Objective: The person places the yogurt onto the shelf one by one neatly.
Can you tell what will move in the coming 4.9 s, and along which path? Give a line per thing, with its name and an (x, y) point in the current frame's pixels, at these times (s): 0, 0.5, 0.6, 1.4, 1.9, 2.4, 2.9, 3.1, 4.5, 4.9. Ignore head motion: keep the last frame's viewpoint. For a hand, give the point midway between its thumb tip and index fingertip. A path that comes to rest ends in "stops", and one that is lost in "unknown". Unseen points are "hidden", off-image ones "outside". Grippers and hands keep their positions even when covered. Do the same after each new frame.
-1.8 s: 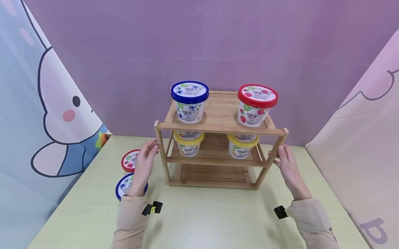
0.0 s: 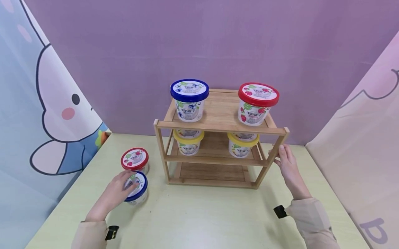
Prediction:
left hand: (136, 179) (136, 186) (136, 186) (139, 185) (141, 185) (141, 183) (139, 181) (139, 184) (142, 188) (142, 186)

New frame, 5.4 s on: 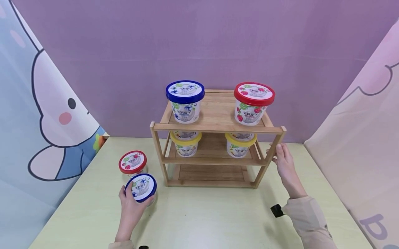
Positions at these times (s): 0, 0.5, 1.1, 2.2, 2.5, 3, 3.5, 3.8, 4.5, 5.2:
blue-lidded yogurt cup: (142, 190) (142, 190) (144, 189) (176, 186) (187, 186) (207, 183) (221, 181) (227, 180) (235, 175) (236, 171)
left hand: (140, 190) (140, 190) (141, 189) (174, 187) (187, 186) (207, 183) (221, 181) (227, 180) (234, 172) (237, 165)

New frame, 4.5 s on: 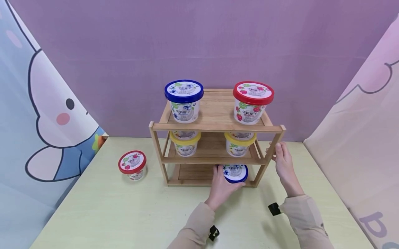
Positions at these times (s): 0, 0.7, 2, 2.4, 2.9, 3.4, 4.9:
left hand: (233, 172) (236, 165) (235, 164) (236, 163) (231, 162) (227, 167) (180, 181)

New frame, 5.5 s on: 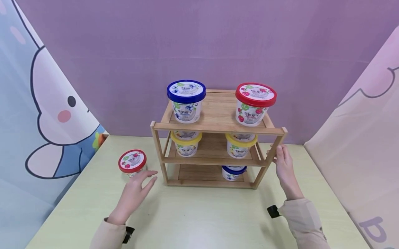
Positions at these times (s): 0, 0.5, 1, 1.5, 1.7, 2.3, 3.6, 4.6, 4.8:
left hand: (156, 177) (140, 170) (132, 164) (132, 163) (132, 162) (133, 162) (133, 160) stops

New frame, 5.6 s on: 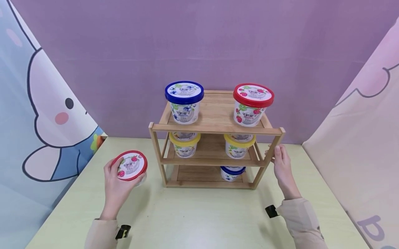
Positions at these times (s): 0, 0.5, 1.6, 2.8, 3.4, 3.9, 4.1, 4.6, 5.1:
red-lidded yogurt cup: (132, 167) (134, 173) (168, 185) (187, 182) (188, 176) (188, 173) stops
left hand: (130, 166) (135, 173) (171, 186) (189, 182) (190, 175) (188, 168) (188, 166) (187, 162) (188, 161)

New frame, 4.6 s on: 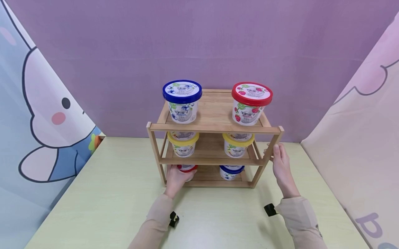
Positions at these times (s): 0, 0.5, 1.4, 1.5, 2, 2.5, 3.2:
left hand: (186, 162) (186, 160) (186, 161) (185, 161) (182, 162) (182, 168) (182, 177)

